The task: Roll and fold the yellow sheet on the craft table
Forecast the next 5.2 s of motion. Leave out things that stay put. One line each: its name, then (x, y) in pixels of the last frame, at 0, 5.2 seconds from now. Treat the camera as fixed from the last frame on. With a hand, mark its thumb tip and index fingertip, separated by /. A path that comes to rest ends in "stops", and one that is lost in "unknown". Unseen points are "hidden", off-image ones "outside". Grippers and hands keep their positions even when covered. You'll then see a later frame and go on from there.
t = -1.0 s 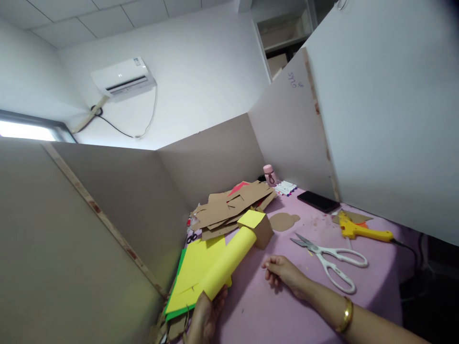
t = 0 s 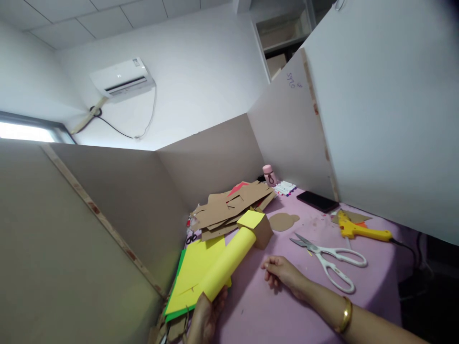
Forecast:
yellow paper sheet: (227, 264) outside
left hand: (218, 286)/(220, 280) outside
right hand: (261, 262)/(259, 269) (314, 320)/(303, 297)

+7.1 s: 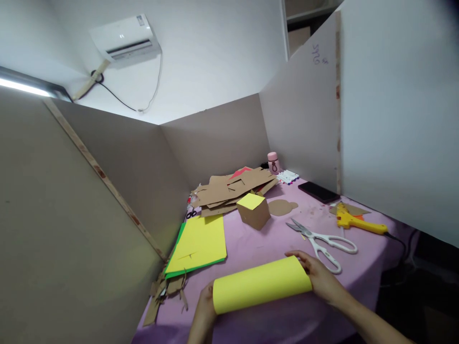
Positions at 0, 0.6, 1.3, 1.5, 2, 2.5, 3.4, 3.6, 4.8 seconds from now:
yellow paper sheet: (262, 286) (261, 285) (260, 284) (260, 284) (261, 287) (253, 274) (260, 265) (267, 272) (261, 273)
left hand: (235, 291)/(234, 286) (234, 289)/(232, 284) (231, 289)/(233, 281) (232, 289)/(233, 281) (227, 292)/(226, 286) (218, 280)/(212, 271) (230, 287)/(229, 271) (237, 300)/(235, 293) (238, 295)/(241, 291)
right hand: (291, 279)/(284, 256) (292, 279)/(282, 255) (292, 283)/(281, 259) (293, 283)/(282, 258) (288, 269)/(284, 252) (291, 273)/(279, 263) (298, 266)/(286, 253) (301, 265)/(292, 263) (293, 274)/(289, 276)

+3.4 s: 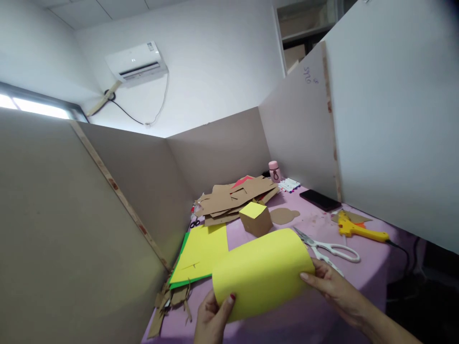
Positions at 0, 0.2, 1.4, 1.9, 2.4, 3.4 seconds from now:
yellow paper sheet: (263, 273) (270, 280) (265, 283) (276, 299) (265, 288) (274, 286)
left hand: (234, 294)/(233, 280) (241, 309)/(239, 302) (242, 305)/(246, 301) unknown
right hand: (299, 274)/(288, 261) (303, 274)/(294, 272) (297, 284)/(293, 286) (310, 298)/(307, 295) (301, 288)/(304, 296) (298, 272)/(294, 264)

